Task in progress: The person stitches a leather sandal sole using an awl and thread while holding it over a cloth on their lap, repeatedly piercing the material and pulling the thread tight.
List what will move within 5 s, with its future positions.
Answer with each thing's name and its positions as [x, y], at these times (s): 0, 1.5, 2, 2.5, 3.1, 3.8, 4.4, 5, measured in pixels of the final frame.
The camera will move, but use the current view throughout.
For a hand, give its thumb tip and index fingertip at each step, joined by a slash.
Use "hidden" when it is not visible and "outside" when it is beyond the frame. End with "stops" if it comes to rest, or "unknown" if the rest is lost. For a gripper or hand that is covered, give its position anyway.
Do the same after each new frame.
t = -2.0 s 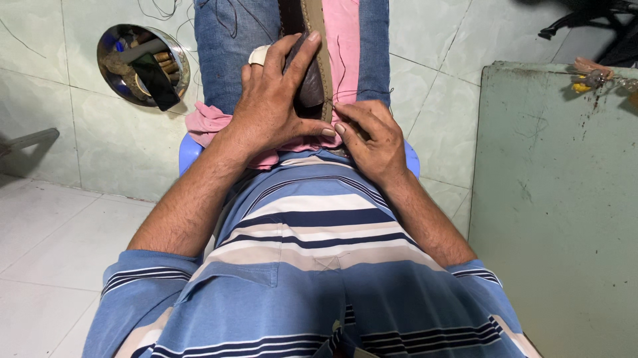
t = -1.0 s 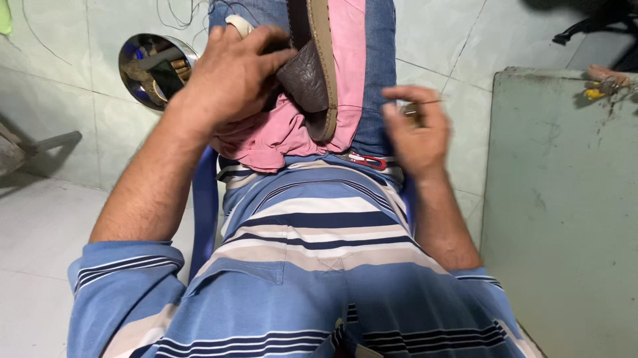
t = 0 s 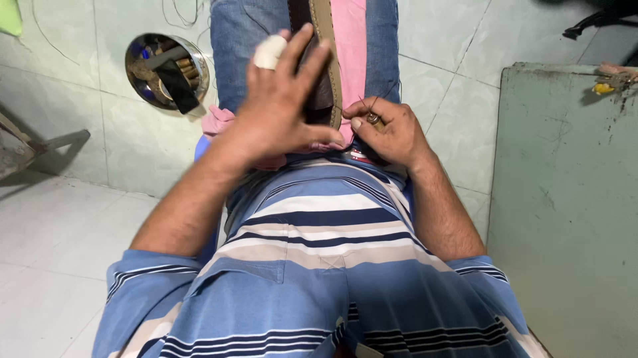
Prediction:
brown leather sandal: [321, 60] [325, 60] [327, 60] [329, 67] [340, 87] [348, 95] [345, 87] [357, 87]
wooden-handled awl: [373, 117] [365, 107] [394, 115] [435, 103] [414, 112] [392, 116] [418, 130] hidden
dark stitching thread: [354, 101] [341, 89] [350, 90] [381, 91] [372, 93] [360, 111] hidden hidden
left hand: [337, 135]/[322, 38] [350, 132]/[324, 39] [347, 130]/[331, 28] [323, 87]/[334, 38] [346, 79]/[333, 50] [342, 52]/[342, 47] [346, 76]/[339, 46] [360, 43]/[353, 40]
right hand: [355, 121]/[348, 113] [351, 65]/[359, 75] [391, 57]/[387, 72] [417, 104]/[419, 90] [391, 107]/[392, 92] [372, 116]/[361, 112] [384, 123]/[381, 124] [409, 92]/[402, 67]

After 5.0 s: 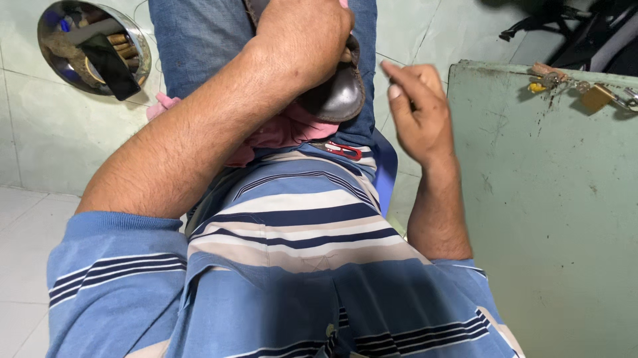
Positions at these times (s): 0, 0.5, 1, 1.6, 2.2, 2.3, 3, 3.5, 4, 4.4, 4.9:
brown leather sandal: [334, 80] [338, 81] [337, 80] [337, 81] [334, 81] [336, 79] [341, 74] [338, 68] [322, 65] [309, 65] [308, 66]
wooden-handled awl: hidden hidden hidden [372, 97] [389, 99] [390, 99] [387, 103] [389, 102] [364, 109] [344, 105] [333, 104]
left hand: [341, 33]/[334, 30] [350, 50]/[336, 34] [342, 45]/[335, 35] [339, 47]/[332, 35] [341, 55]/[331, 38] [341, 56]/[332, 37] [345, 60]/[338, 37] [339, 65]/[347, 29] [316, 75]/[327, 35] [300, 86]/[319, 41] [301, 85]/[317, 42]
right hand: [395, 88]/[388, 62] [384, 95]/[367, 68] [384, 98]/[365, 70] [379, 97]/[367, 70] [377, 101]/[372, 86] [376, 101]/[371, 87] [380, 99]/[373, 82] [376, 101]/[368, 85] [358, 115]/[354, 102] [345, 113]/[342, 101] [343, 114]/[334, 102]

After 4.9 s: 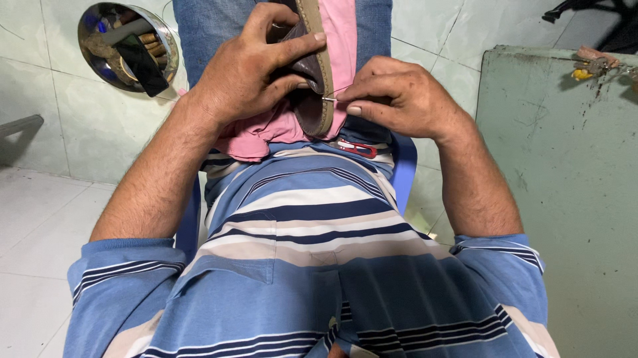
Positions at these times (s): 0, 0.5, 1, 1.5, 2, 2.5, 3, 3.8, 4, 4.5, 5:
brown leather sandal: [313, 62] [312, 61] [298, 56] [289, 49] [290, 51] [298, 51] [299, 54] [284, 26] [282, 20] [296, 53] [296, 53]
wooden-handled awl: [339, 100] [330, 98] [320, 97] [331, 100] [348, 96] [365, 92] [375, 114] [389, 136] [398, 131] [411, 109] [402, 106]
dark stitching thread: [341, 89] hidden hidden hidden hidden [337, 93] [337, 100] [349, 132] [353, 130] [345, 106] [337, 103]
left hand: [307, 81]/[322, 36] [304, 83]/[318, 34] [295, 93]/[285, 29] [322, 132]/[304, 105] [323, 134]/[300, 109] [332, 139]/[303, 107] [324, 125]/[304, 103] [339, 102]/[340, 89] [339, 92]/[336, 85] [41, 81]/[58, 76] [246, 101]/[172, 33]
right hand: [349, 110]/[340, 98] [335, 102]/[336, 93] [323, 101]/[332, 98] [315, 106]/[330, 91] unknown

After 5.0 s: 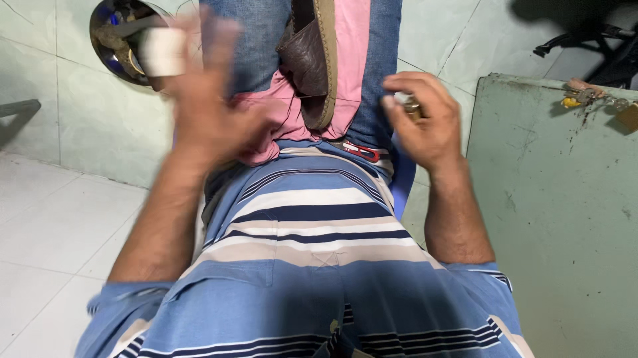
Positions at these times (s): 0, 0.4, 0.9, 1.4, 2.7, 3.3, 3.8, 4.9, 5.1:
brown leather sandal: [313, 55] [324, 56] [326, 56] [327, 55] [326, 57] [327, 58] [322, 55] [320, 48] [320, 48]
wooden-handled awl: [412, 107] [369, 104] [376, 94] [376, 103] hidden hidden [600, 116] [374, 95] [377, 90]
dark stitching thread: [351, 100] hidden hidden hidden [354, 68] [355, 74] [354, 93] [341, 92] [343, 87]
left hand: [259, 95]/[199, 22] [339, 132]/[322, 28] [344, 126]/[322, 24] [343, 125]/[320, 25] [348, 123]/[322, 26] [348, 122]/[323, 27] [341, 129]/[319, 29] [289, 142]/[293, 146] [262, 138]/[277, 143]
right hand: [386, 96]/[384, 84] [353, 106]/[345, 96] [360, 95]/[352, 96] [358, 106]/[350, 104] [366, 100]/[362, 70] [356, 107]/[351, 87] [637, 97]/[624, 96] [349, 95]/[349, 93] [354, 95]/[354, 95]

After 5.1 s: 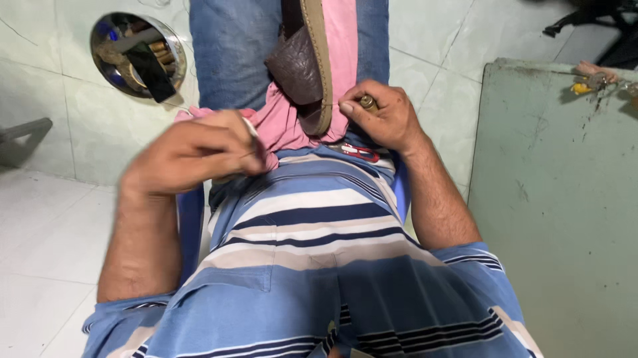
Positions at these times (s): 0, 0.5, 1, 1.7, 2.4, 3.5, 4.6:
brown leather sandal: [306, 62] [294, 60] [282, 50] [307, 46] [293, 56] [290, 36] [288, 17]
wooden-handled awl: [367, 101] [403, 79] [463, 71] [368, 160] [402, 48] [331, 136] [314, 112]
dark stitching thread: [329, 105] [337, 111] [277, 104] hidden hidden hidden hidden
red thread snips: [360, 153] [360, 153] [360, 153] [355, 152] [374, 80] hidden hidden
left hand: [247, 168]/[262, 171] [325, 192]/[318, 192] outside [324, 55]/[311, 23] [299, 96]/[280, 48] [294, 13]/outside outside
right hand: [344, 108]/[344, 107] [367, 84]/[362, 74] [447, 56]/[449, 63] [353, 170]/[353, 153] [380, 44]/[382, 18] [325, 137]/[311, 115] outside

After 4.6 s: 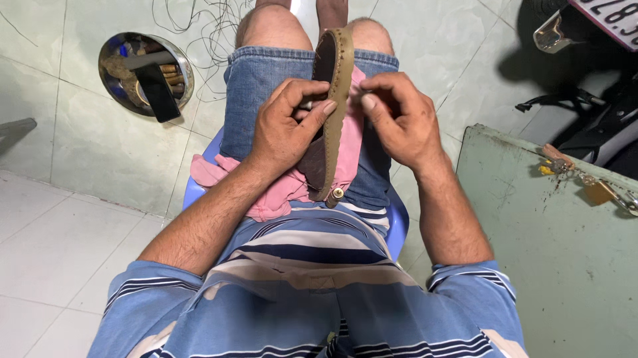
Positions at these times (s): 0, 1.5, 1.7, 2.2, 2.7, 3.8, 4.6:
red thread snips: hidden [371, 98] [386, 99] [372, 93] [370, 91] [369, 97] [367, 99]
right hand: [367, 100]/[368, 81] [352, 94]/[360, 86] [361, 92]/[369, 83] [357, 96]/[364, 78] [355, 94]/[361, 81] [354, 93]/[360, 84] [354, 99]/[361, 84]

